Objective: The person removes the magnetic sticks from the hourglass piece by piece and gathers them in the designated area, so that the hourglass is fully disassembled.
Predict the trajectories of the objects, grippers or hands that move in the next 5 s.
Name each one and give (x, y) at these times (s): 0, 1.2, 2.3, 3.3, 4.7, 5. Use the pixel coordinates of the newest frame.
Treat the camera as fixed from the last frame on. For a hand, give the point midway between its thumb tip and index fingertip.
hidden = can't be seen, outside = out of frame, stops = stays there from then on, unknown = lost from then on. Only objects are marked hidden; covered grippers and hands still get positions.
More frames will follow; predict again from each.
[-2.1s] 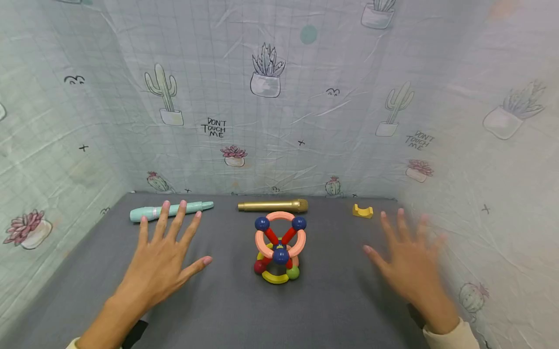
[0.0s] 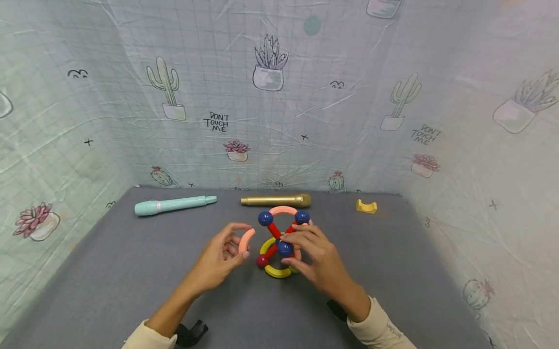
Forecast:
pink curved magnetic stick: (245, 239) (147, 270) stops
dark blue magnetic ball: (265, 218) (265, 218) (265, 216) (238, 209) (195, 209) (195, 212)
left hand: (248, 242) (149, 269) (269, 218) (241, 211) (194, 209) (194, 210)
right hand: (281, 253) (289, 242) (271, 212) stops

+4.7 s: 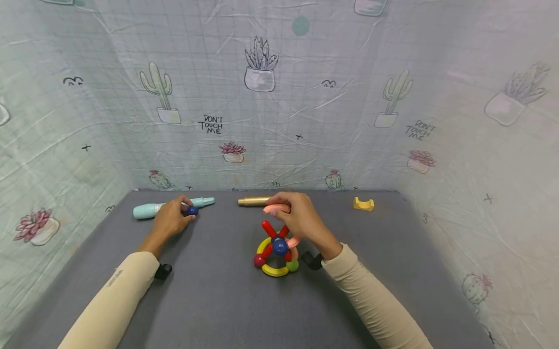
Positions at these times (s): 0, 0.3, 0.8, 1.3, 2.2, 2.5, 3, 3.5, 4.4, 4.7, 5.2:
pink curved magnetic stick: (277, 207) (277, 208) (277, 209) (277, 209) (276, 208) (272, 205) (239, 207) (202, 226) (169, 264) stops
left hand: (190, 210) (191, 212) (243, 207) (267, 209) (278, 209) (273, 205) (241, 207) (203, 226) (171, 266) (173, 265) (215, 245)
right hand: (266, 209) (266, 210) (266, 210) (269, 210) (283, 213) stops

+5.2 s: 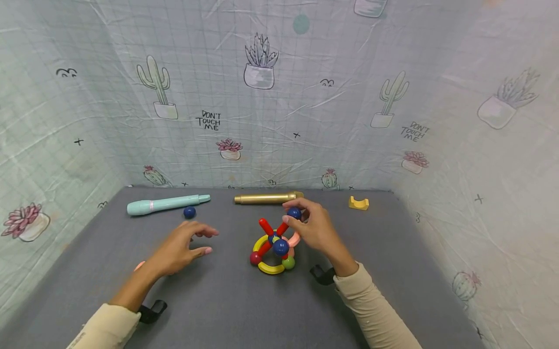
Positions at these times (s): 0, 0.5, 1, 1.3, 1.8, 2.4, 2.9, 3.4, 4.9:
short red magnetic stick: (266, 227) (266, 227) (266, 227) (265, 227) (263, 233) (262, 234) (264, 232) (266, 231) (307, 225)
dark blue magnetic ball: (293, 213) (294, 214) (295, 213) (291, 212) (281, 207) (272, 206) (268, 201) (266, 199) (264, 199)
pink curved magnetic stick: (294, 239) (294, 239) (295, 239) (295, 237) (297, 227) (291, 217) (286, 206) (284, 201) (282, 200)
dark blue magnetic ball: (280, 247) (280, 247) (281, 247) (283, 247) (295, 240) (296, 233) (296, 221) hidden (296, 214)
left hand: (212, 243) (262, 230) (274, 238) (274, 238) (277, 238) (276, 237) (276, 233) (275, 229) (275, 227)
right hand: (281, 213) (281, 213) (284, 212) (281, 210) (273, 206) (270, 201) (284, 196) (263, 231) (311, 219)

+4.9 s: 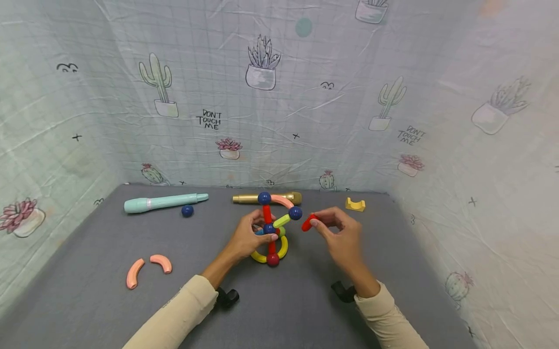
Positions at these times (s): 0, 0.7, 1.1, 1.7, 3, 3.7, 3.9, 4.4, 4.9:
colorful magnetic hourglass structure: (271, 236) (272, 236) (271, 236) (273, 237) (281, 241) stops
short red magnetic stick: (308, 224) (362, 231) (375, 246) (378, 253) stops
dark blue magnetic ball: (264, 199) (264, 198) (264, 199) (263, 200) (268, 208) (266, 209) (263, 207) (221, 202) (175, 202)
left hand: (274, 226) (274, 228) (274, 228) (276, 227) (265, 211) (266, 211) (263, 208) (221, 203) (173, 203)
right hand: (311, 219) (365, 227) (375, 240) (368, 234) (283, 203) stops

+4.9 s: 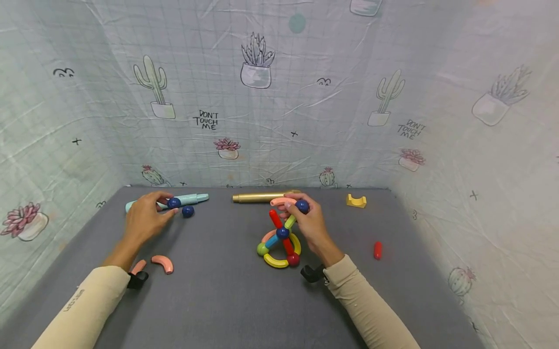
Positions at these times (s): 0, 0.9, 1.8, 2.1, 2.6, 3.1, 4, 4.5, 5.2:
dark blue magnetic ball: (174, 204) hidden (171, 217) stops
pink curved magnetic stick: (283, 201) (281, 202) (282, 202) (281, 200) (272, 194) (237, 201) (187, 256) (182, 271) (181, 276)
left hand: (172, 204) (172, 203) (276, 203) (276, 201) (267, 189) (226, 196) (182, 248) (178, 262) (220, 230)
right hand: (283, 201) (291, 198) (292, 198) (292, 201) (292, 201) (291, 200) (291, 206) (291, 213) (287, 212)

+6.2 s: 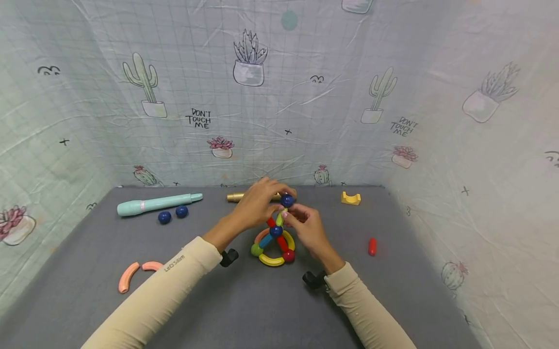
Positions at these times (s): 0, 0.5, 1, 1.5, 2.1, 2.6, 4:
dark blue magnetic ball: (286, 200) (263, 189) (209, 193) (155, 208) (146, 222) hidden (145, 225)
left hand: (288, 203) (264, 191) (208, 193) (157, 209) (145, 223) (174, 212) (274, 227)

